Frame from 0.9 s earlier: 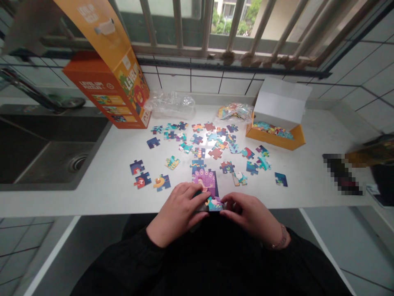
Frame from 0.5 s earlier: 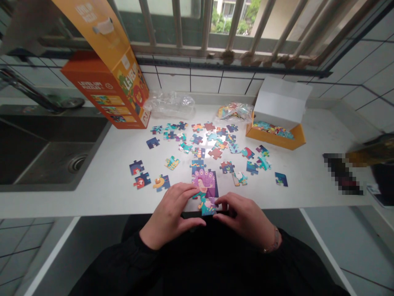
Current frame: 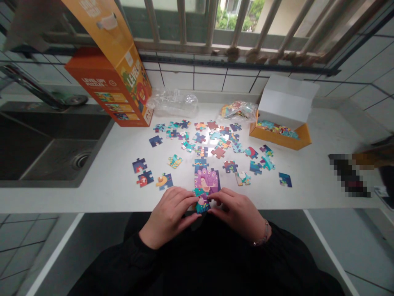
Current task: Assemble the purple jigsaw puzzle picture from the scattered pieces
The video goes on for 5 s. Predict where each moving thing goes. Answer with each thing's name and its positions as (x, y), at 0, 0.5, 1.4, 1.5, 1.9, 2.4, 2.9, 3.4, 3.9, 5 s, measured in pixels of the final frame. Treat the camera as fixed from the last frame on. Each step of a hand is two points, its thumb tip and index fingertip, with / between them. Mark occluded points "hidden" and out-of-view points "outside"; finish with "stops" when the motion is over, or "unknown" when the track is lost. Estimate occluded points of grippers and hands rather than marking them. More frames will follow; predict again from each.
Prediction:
teal and purple puzzle piece: (203, 204) (204, 201) (215, 196) (219, 195) (255, 192) (264, 185) stops
left hand: (198, 213)/(200, 201) (196, 209)/(200, 199) (197, 205)/(201, 195) (197, 205)/(201, 195) (196, 204)/(197, 201) (198, 199)/(204, 187) (194, 195)/(200, 184) (193, 196)/(199, 184) (193, 195)/(200, 185) (173, 142)/(174, 136)
right hand: (212, 211)/(208, 200) (211, 212)/(212, 202) (225, 204)/(224, 196) (229, 202)/(228, 194) (264, 197)/(263, 188) (276, 173)/(276, 169) (264, 152)/(268, 149) (263, 148)/(268, 148) (262, 148)/(267, 149) (262, 148)/(266, 151)

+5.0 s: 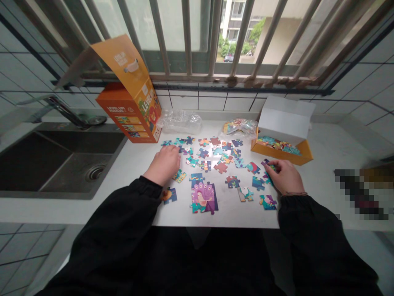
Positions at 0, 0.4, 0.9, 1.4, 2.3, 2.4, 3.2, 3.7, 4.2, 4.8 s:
teal and navy puzzle piece: (178, 150) (178, 150) (176, 150) (194, 157) (205, 170) (206, 175) (207, 174) (207, 176) (198, 195) (187, 191)
left hand: (178, 157)/(180, 151) (177, 154)/(176, 150) (177, 156)/(174, 148) (197, 160)/(194, 156) (201, 162)/(199, 161) (199, 162)/(197, 163) (202, 171)/(201, 173) (205, 170)/(204, 168) (197, 188)/(193, 189) (183, 191)/(183, 186)
right hand: (264, 163)/(268, 166) (264, 164)/(268, 165) (265, 164)/(268, 166) (273, 161)/(274, 161) (207, 172)/(212, 172) (207, 176)/(213, 175) (213, 173)/(211, 171) (210, 171)/(209, 170) (206, 174)/(208, 175) (207, 175)/(208, 179)

